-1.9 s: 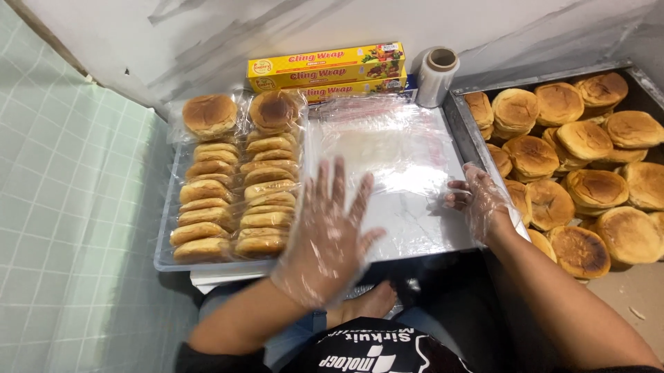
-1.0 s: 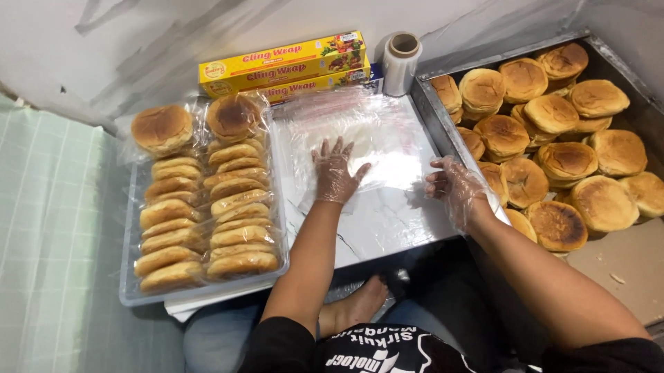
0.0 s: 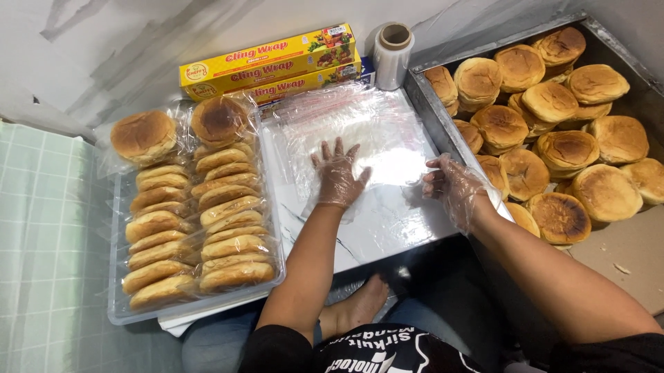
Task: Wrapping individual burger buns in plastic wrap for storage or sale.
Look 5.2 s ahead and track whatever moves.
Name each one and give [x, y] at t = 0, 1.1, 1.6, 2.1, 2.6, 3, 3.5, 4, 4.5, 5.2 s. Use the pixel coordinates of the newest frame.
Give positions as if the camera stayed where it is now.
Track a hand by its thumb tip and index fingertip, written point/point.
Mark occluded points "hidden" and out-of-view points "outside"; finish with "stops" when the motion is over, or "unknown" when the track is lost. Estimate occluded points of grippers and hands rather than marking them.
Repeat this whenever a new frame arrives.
clear plastic bag: [351, 155] [355, 153] [354, 153] [353, 153] [390, 180] [397, 182] [408, 189] [402, 201] stops
left hand: [367, 171]/[356, 145] [340, 150]/[339, 153] [349, 148]/[342, 145] [341, 145]/[340, 133] [414, 204]/[402, 192] [356, 157]/[351, 130] [382, 166]/[375, 167] [393, 182]/[395, 185] [410, 199]/[406, 194] [399, 176]/[393, 171]
right hand: [444, 155]/[426, 163] [445, 155]/[426, 165] [447, 156]/[428, 165] [446, 154]/[425, 163] [453, 151]/[433, 149] [428, 182]/[432, 154] [440, 174]/[472, 151] [403, 201]/[406, 181] [404, 203]/[406, 169] [420, 184]/[429, 160]

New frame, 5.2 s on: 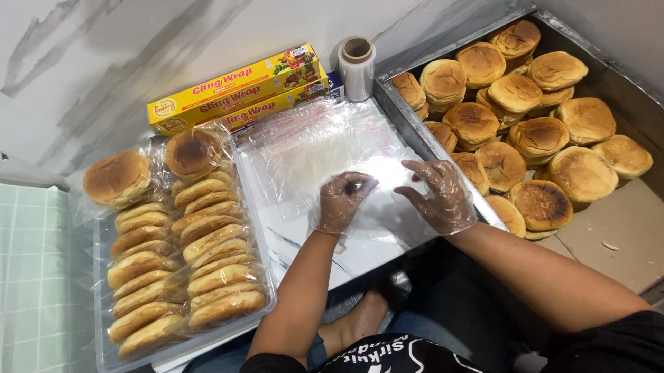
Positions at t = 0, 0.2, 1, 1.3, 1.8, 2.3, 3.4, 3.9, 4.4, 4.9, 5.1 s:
clear plastic bag: [382, 203] [385, 204] [385, 206] [391, 194] [399, 197] [391, 201] [384, 194] [391, 191] [391, 183] [391, 191] [389, 193]
left hand: [378, 181]/[372, 178] [376, 181]/[371, 175] [373, 179]/[371, 176] [395, 209]/[385, 173] [383, 191]/[391, 175] [371, 190]/[385, 178] [414, 221]/[406, 219] [411, 230]/[415, 226] [402, 214]/[407, 212] [399, 204]/[404, 192] [396, 203]/[405, 186]
right hand: [399, 186]/[403, 163] [398, 183]/[404, 155] [392, 196]/[393, 159] [410, 172]/[425, 138] [435, 165]/[441, 145] [389, 194]/[390, 189] [377, 196]/[371, 178] [378, 210]/[369, 177] [381, 204]/[372, 175] [391, 209]/[380, 184] [385, 200]/[376, 176]

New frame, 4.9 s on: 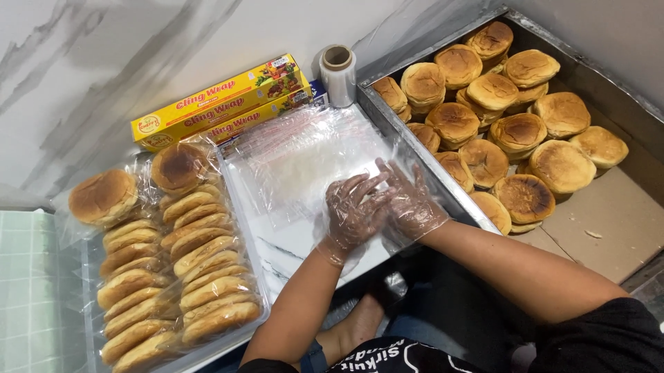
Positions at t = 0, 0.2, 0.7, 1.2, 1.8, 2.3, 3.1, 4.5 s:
clear plastic bag: [382, 193] [380, 195] [367, 198] [369, 201] [364, 198] stops
golden burger bun: [453, 171] [453, 171] [453, 171] [453, 171] [453, 171] [453, 171] [453, 171] [397, 162]
left hand: [389, 205]/[394, 193] [386, 204]/[394, 187] [329, 193]/[336, 164] [347, 181]/[353, 164] [344, 175]/[345, 170] [346, 176]/[346, 170] [342, 176]/[344, 171] [338, 171]/[340, 162]
right hand: [383, 211]/[371, 186] [376, 202]/[366, 179] [367, 227]/[349, 196] [370, 223]/[360, 186] [367, 229]/[360, 220] [368, 235]/[365, 231] [451, 195]/[457, 166] [393, 171]/[395, 153]

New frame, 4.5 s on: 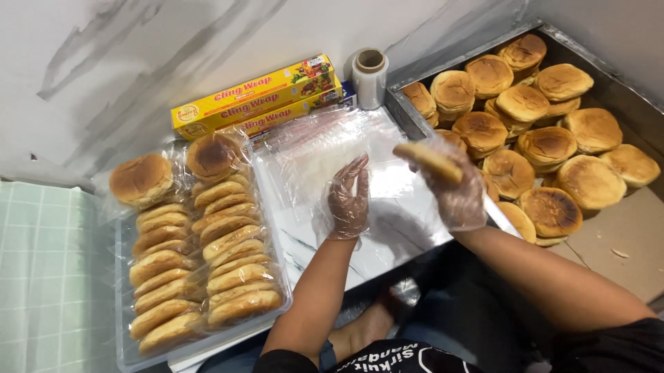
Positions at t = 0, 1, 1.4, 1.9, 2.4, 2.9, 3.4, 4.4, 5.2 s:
clear plastic bag: [388, 197] [393, 198] [398, 192] [398, 196] [401, 184] [401, 186] [403, 185] [387, 179] [399, 183]
golden burger bun: [428, 163] [380, 179] [386, 172] [387, 182] [381, 176] [384, 183] [388, 176] [367, 170] [399, 187]
left hand: [365, 170]/[368, 160] [406, 207]/[416, 180] [427, 268]/[440, 203] [365, 171]/[366, 157] [364, 167]/[369, 162] [372, 167]/[373, 167] [397, 182]/[388, 178] [369, 162]/[369, 170] [376, 170]/[369, 156]
right hand: [421, 172]/[424, 155] [389, 188]/[377, 169] [390, 187]/[379, 153] [397, 201]/[381, 187] [407, 168]/[402, 155] [398, 183]/[402, 168] [405, 171]/[410, 159] [407, 175]/[390, 159] [432, 150]/[415, 145]

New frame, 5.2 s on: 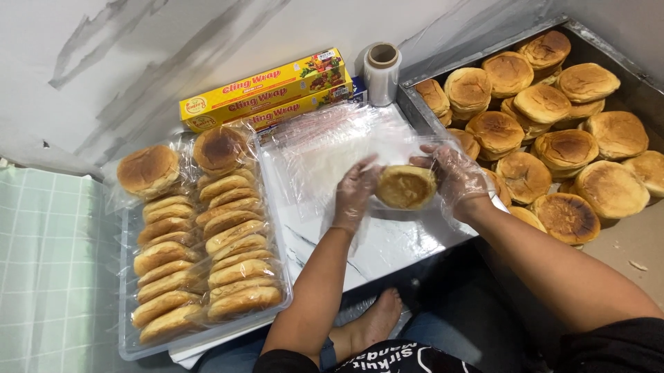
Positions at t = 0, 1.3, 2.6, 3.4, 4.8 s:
clear plastic bag: [405, 182] [392, 183] [386, 183] [391, 173] [395, 193]
golden burger bun: [405, 186] [390, 179] [382, 191] [392, 189] [393, 205]
left hand: [381, 168]/[375, 154] [377, 169]/[370, 170] [349, 164]/[364, 178] [347, 156]/[371, 162] [360, 162]/[378, 167]
right hand: [441, 149]/[423, 144] [404, 169]/[404, 161] [411, 162]/[410, 173] [424, 155]/[419, 148] [423, 165]/[430, 146]

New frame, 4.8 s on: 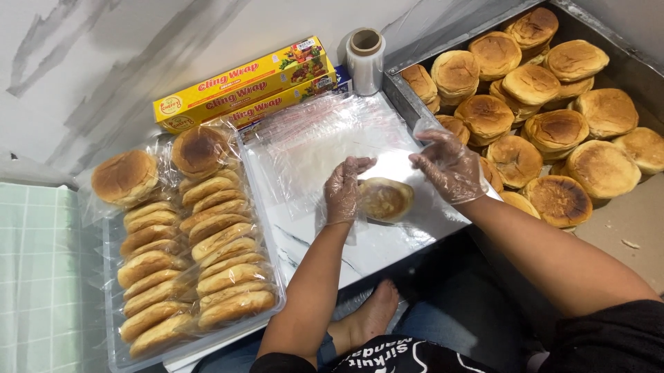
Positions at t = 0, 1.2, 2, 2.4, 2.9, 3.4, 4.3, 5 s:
clear plastic bag: [386, 186] [375, 168] [379, 173] [386, 179] [395, 173] [393, 167] [403, 157] [396, 184]
golden burger bun: [385, 199] [356, 165] [364, 173] [373, 181] [390, 159] [386, 152] [400, 142] [384, 181]
left hand: [349, 156]/[367, 160] [336, 155]/[336, 152] [334, 155]/[350, 156] [350, 151]/[371, 149] [325, 154]/[345, 144] [323, 155]/[350, 144] [351, 154]/[365, 147] [377, 161]/[379, 155]
right hand: [413, 156]/[419, 136] [428, 133]/[426, 127] [426, 131]/[399, 141] [404, 169]/[399, 148] [414, 164]/[411, 143] [415, 158]/[414, 161] [417, 143]/[427, 125] [398, 186]/[396, 165]

